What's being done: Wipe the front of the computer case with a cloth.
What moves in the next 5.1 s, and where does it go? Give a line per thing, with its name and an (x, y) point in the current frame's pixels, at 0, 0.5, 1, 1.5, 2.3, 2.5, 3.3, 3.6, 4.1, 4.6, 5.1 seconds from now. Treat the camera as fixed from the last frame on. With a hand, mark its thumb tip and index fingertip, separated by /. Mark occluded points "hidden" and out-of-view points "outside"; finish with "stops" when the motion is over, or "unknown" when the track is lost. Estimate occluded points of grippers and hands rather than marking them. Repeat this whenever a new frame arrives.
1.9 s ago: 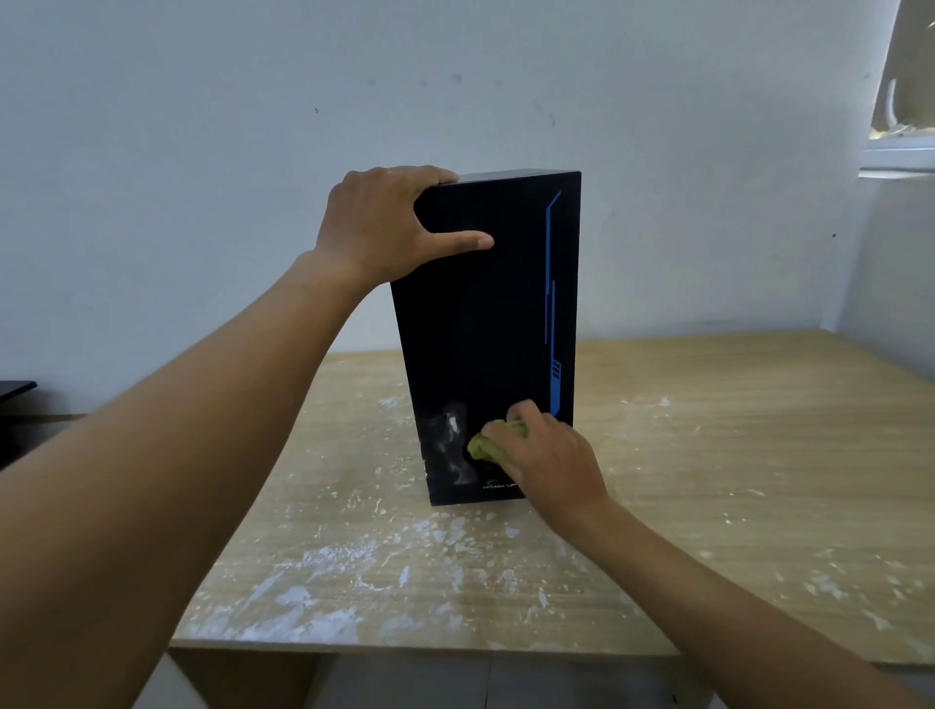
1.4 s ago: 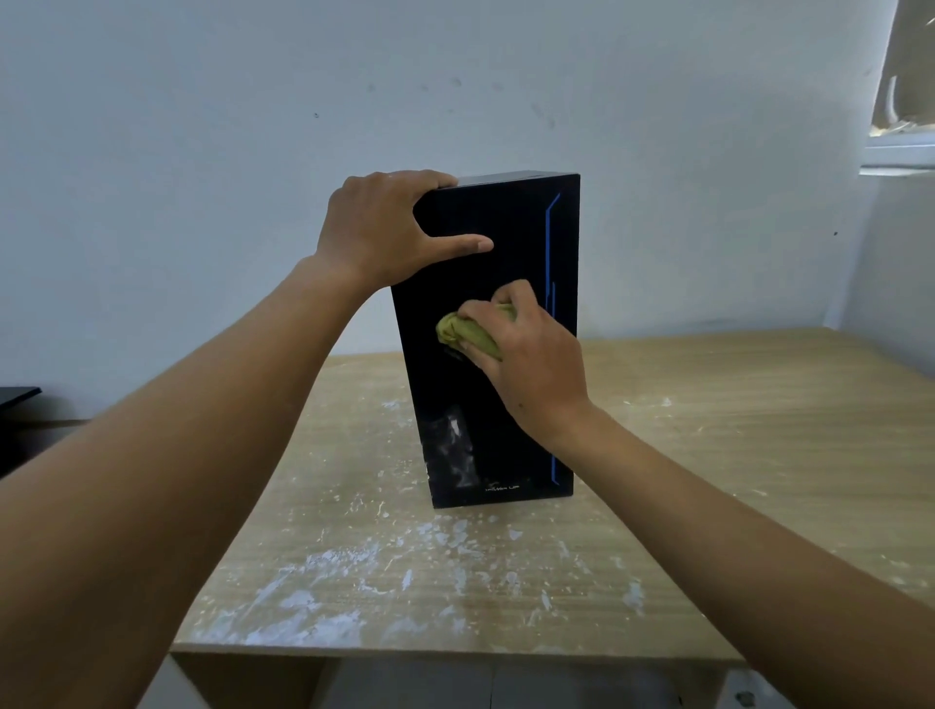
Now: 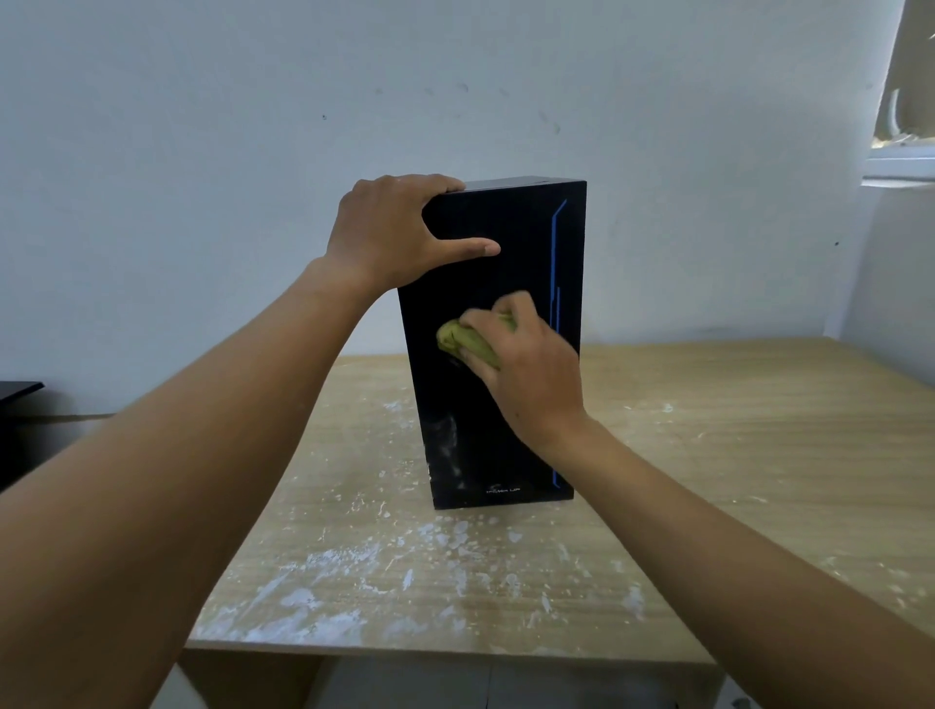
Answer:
yellow-green cloth with black trim: (467, 339) (452, 413) (458, 471) (410, 314) (443, 485) (446, 495) (420, 333) (409, 415) (434, 496) (447, 436) (449, 496)
right hand: (457, 339)/(470, 321) (451, 415)/(457, 396) (475, 480)/(460, 458) (417, 315)/(421, 297) (468, 493)/(446, 471) (474, 514)/(447, 487) (428, 344)/(428, 315) (428, 425)/(419, 409) (467, 515)/(445, 500) (451, 437)/(453, 421) (481, 514)/(458, 494)

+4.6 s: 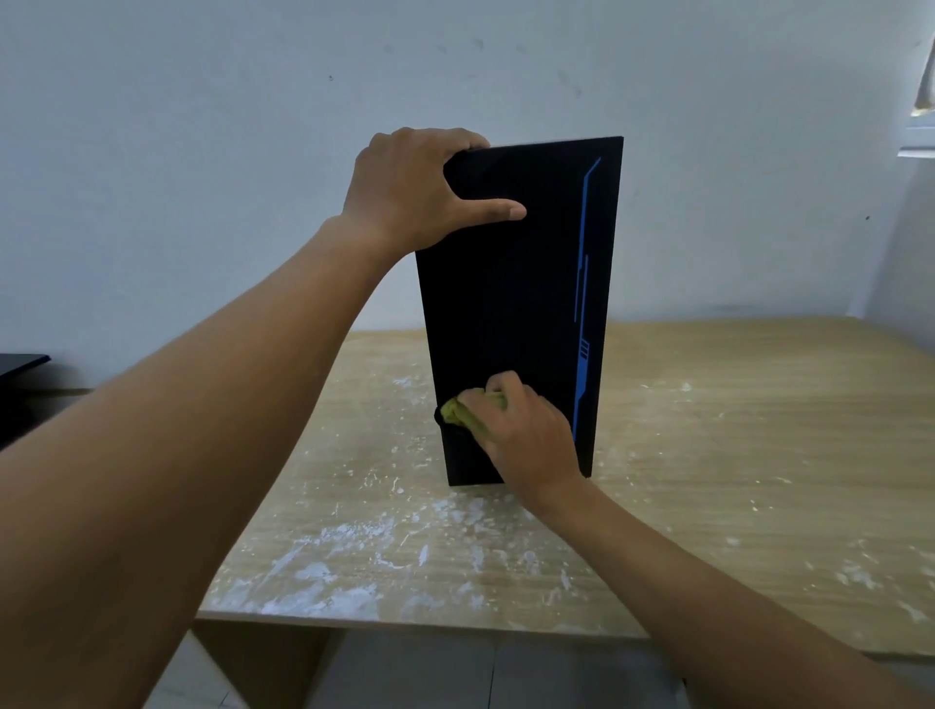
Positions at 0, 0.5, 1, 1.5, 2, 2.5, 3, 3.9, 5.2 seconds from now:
yellow-green cloth with black trim: (463, 411) (464, 472) (575, 464) (508, 469) (459, 471) (573, 455) (576, 327) (581, 440) (582, 286)
left hand: (525, 202)/(485, 158) (524, 205)/(487, 158) (524, 202)/(486, 154) (523, 206)/(485, 154) (525, 206)/(488, 154) (529, 205)/(486, 154) (523, 207)/(487, 153) (525, 208)/(487, 150) (512, 273)/(416, 198)
right hand: (468, 413)/(470, 396) (496, 491)/(473, 471) (605, 488)/(581, 449) (538, 485)/(515, 456) (485, 485)/(466, 461) (588, 472)/(577, 439) (567, 332)/(576, 306) (577, 450)/(582, 427) (569, 287)/(575, 270)

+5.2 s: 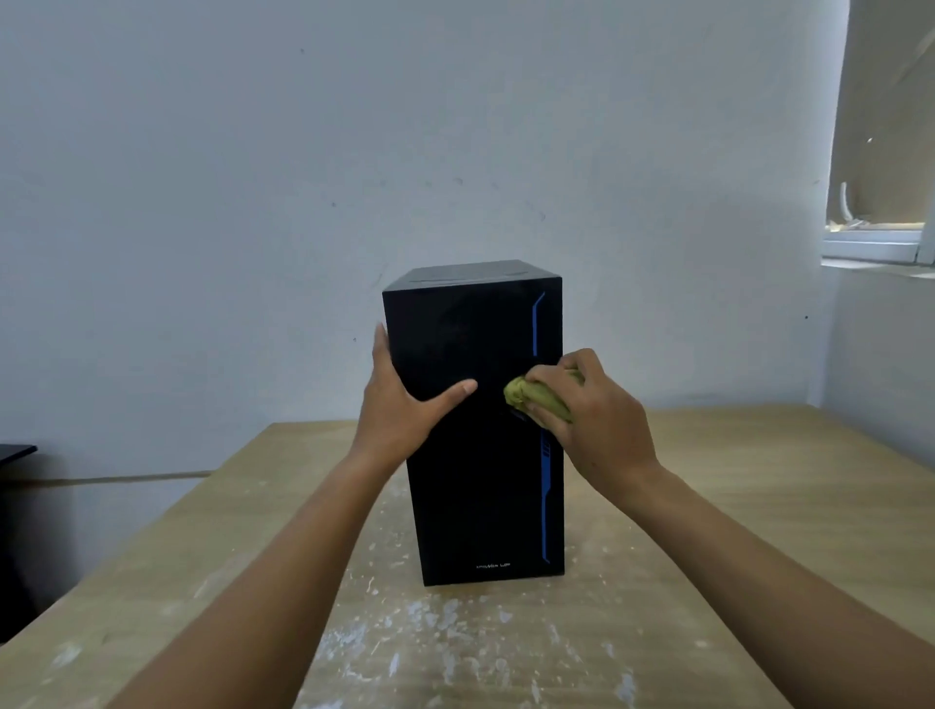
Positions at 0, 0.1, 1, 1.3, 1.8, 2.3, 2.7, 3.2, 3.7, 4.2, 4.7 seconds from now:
yellow-green cloth with black trim: (536, 395) (545, 358) (425, 340) (386, 293) (398, 316) (542, 268) (535, 292) (549, 321) (543, 266) (575, 273) (587, 310)
left hand: (476, 383)/(395, 318) (474, 387)/(410, 331) (475, 399)/(427, 340) (470, 398)/(423, 336) (469, 401)/(429, 353) (466, 369)/(416, 320) (448, 288)/(403, 268) (447, 292)/(409, 279) (449, 296)/(410, 275) (426, 284)/(408, 269) (425, 270)/(415, 272)
right hand: (524, 397)/(531, 380) (534, 363)/(542, 339) (428, 347)/(430, 323) (401, 306)/(402, 282) (416, 325)/(417, 308) (535, 263)/(547, 241) (529, 297)/(539, 270) (536, 325)/(548, 300) (496, 261)/(544, 259) (548, 277)/(572, 254) (554, 286)/(563, 302)

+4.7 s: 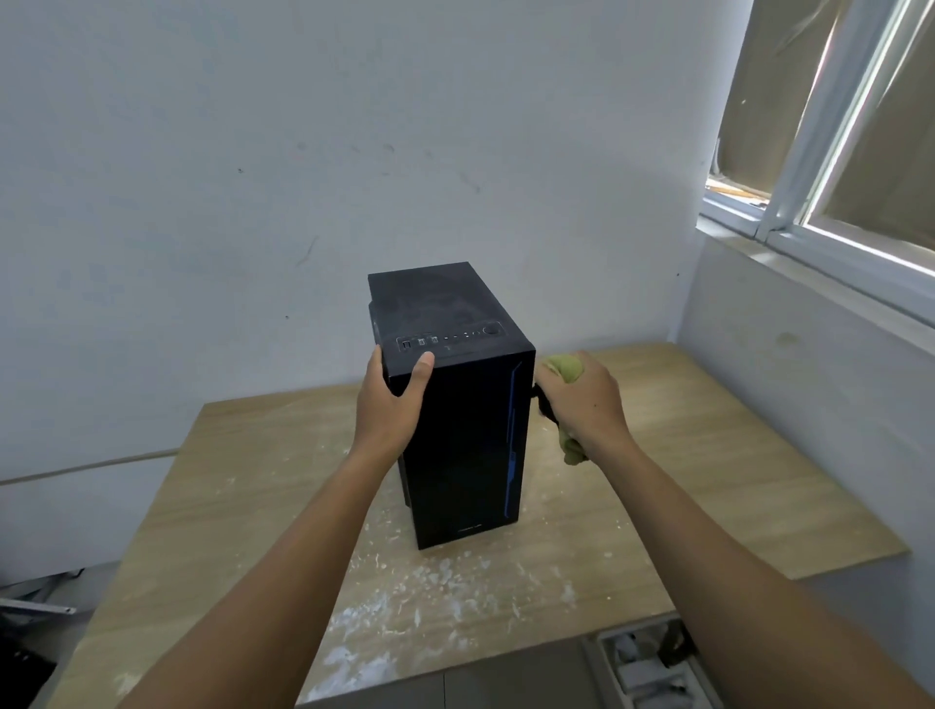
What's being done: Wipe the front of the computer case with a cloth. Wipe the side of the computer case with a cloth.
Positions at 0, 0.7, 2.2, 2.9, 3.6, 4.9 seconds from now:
black computer case: (453, 399) (439, 403) (486, 392) (490, 391) (497, 390) (467, 395)
yellow-green cloth with black trim: (564, 392) (542, 385) (596, 361) (519, 397) (520, 405) (586, 369)
left hand: (427, 355)/(406, 338) (426, 350)/(400, 334) (439, 353)/(402, 328) (402, 293)/(380, 286) (414, 293)/(410, 295) (404, 336)/(378, 346)
right hand: (538, 370)/(544, 379) (512, 349)/(512, 344) (578, 351)/(575, 339) (485, 360)/(551, 367) (532, 347)/(545, 351) (568, 319)/(555, 334)

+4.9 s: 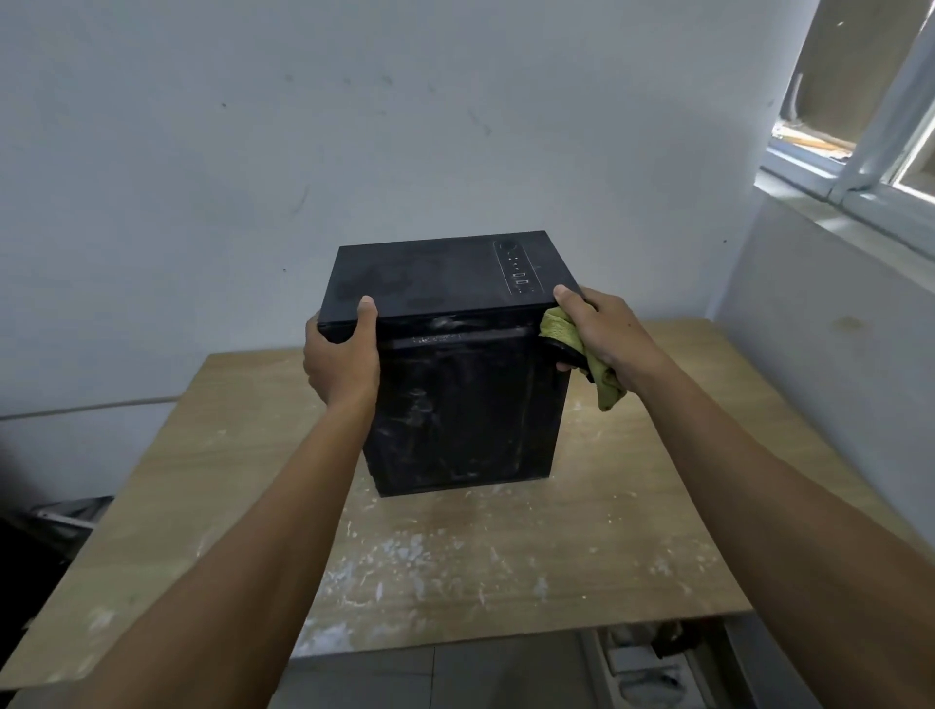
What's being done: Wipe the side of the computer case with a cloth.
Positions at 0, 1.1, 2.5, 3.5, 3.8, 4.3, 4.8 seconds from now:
yellow-green cloth with black trim: (573, 348) (560, 337) (506, 334) (520, 334) (560, 328) (568, 322) (512, 337)
left hand: (362, 297)/(340, 307) (487, 355)/(444, 269) (478, 362)/(447, 284) (480, 361)/(452, 281) stops
right hand: (556, 287)/(541, 305) (553, 339)/(557, 313) (501, 350)/(504, 320) (514, 348)/(516, 318) (550, 334)/(558, 308) (557, 330)/(566, 301) (496, 354)/(509, 330)

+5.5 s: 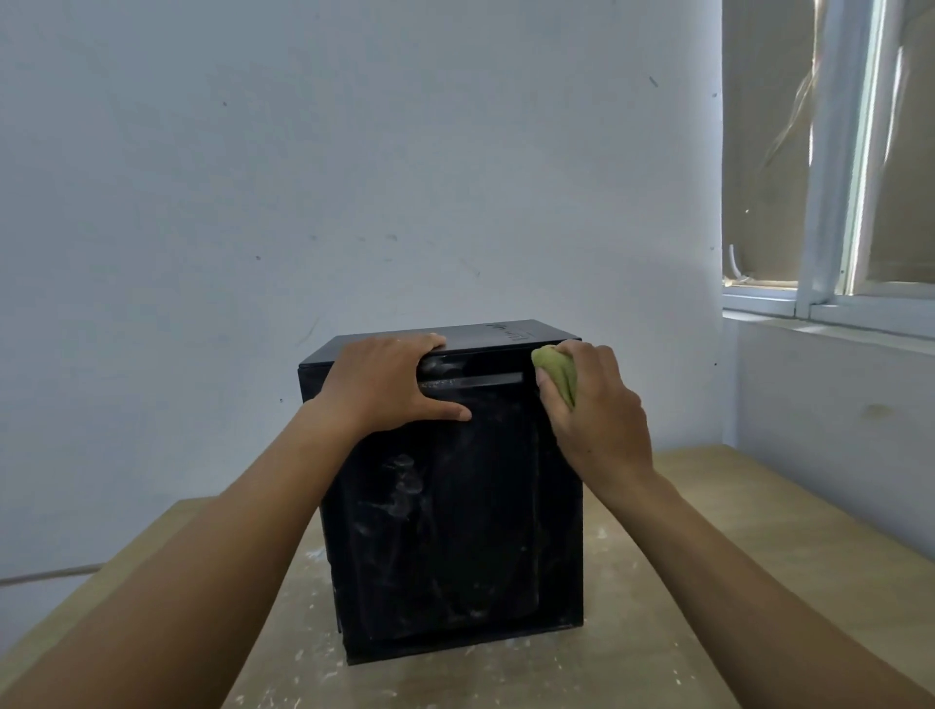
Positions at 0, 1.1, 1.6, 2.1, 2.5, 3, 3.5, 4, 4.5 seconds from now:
yellow-green cloth with black trim: (554, 371) (561, 391) (547, 401) (574, 359) (555, 460) (575, 361) (562, 476) (562, 362) (555, 491)
left hand: (470, 413)/(441, 336) (473, 412)/(444, 336) (473, 415)/(443, 337) (473, 413)/(451, 336) (512, 418)/(479, 332) (528, 414)/(490, 327) (525, 415)/(489, 330) stops
right hand: (543, 371)/(559, 353) (549, 388)/(565, 371) (537, 401)/(546, 388) (566, 360)/(576, 342) (543, 469)/(550, 452) (568, 360)/(578, 341) (556, 491)/(563, 468) (553, 362)/(565, 343) (547, 503)/(554, 477)

